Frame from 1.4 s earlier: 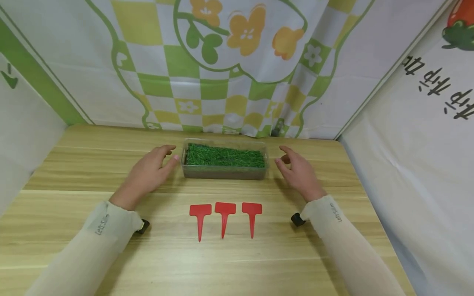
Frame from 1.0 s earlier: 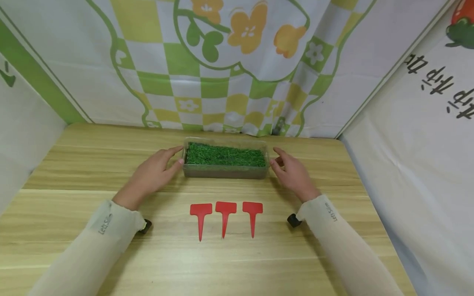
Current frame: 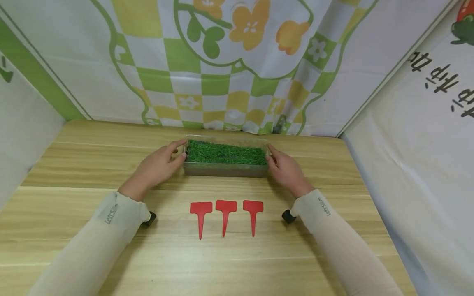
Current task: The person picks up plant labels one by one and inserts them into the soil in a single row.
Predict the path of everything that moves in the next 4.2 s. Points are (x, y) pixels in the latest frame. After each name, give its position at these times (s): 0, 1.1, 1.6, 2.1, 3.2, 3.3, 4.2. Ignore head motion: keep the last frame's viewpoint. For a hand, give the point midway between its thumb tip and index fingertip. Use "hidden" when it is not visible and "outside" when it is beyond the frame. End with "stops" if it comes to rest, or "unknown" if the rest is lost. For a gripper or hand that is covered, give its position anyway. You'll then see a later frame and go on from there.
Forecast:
left hand: (182, 146) (182, 150) (182, 152) (182, 152) (181, 152) (181, 152) (185, 157)

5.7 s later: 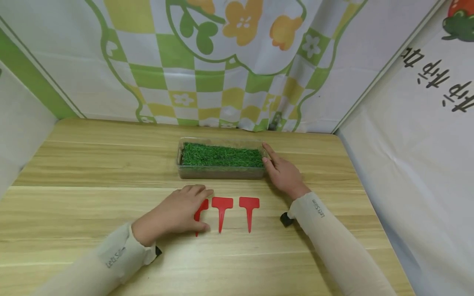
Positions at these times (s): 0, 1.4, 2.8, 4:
left hand: (206, 207) (205, 208) (201, 216) (202, 211)

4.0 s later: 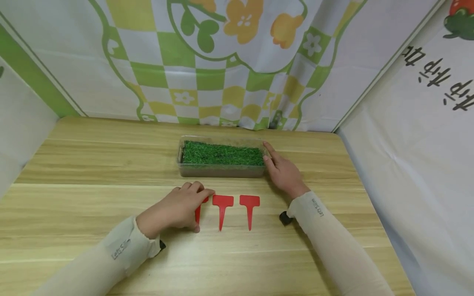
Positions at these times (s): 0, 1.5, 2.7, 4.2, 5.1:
red T-shaped plant label: (199, 206) (200, 203) (199, 201) (202, 149) (205, 147)
left hand: (203, 209) (200, 205) (199, 194) (197, 144) (201, 143)

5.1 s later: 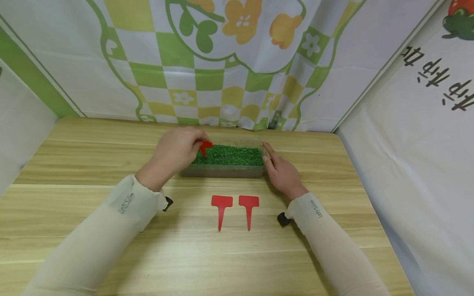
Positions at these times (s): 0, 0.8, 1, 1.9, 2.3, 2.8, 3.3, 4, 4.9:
left hand: (200, 143) (202, 146) (202, 146) (201, 145) (202, 145) (202, 144) (203, 145) (213, 164) (232, 187)

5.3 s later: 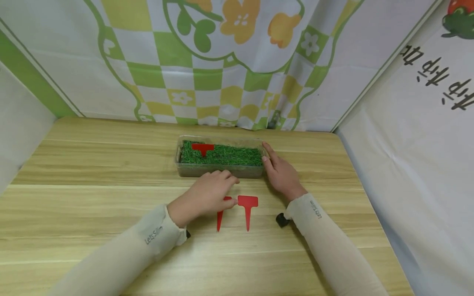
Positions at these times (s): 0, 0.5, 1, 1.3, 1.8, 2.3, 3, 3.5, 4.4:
left hand: (232, 191) (232, 193) (232, 196) (233, 197) (232, 200) (229, 205) (226, 210) (224, 213) (222, 211)

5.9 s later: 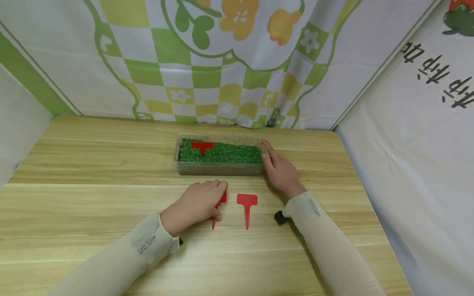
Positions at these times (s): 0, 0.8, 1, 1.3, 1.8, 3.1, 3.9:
red T-shaped plant label: (218, 204) (216, 205) (216, 205) (218, 205) (218, 205) (224, 185) (230, 151)
left hand: (216, 205) (214, 198) (214, 198) (218, 199) (221, 198) (224, 179) (226, 145)

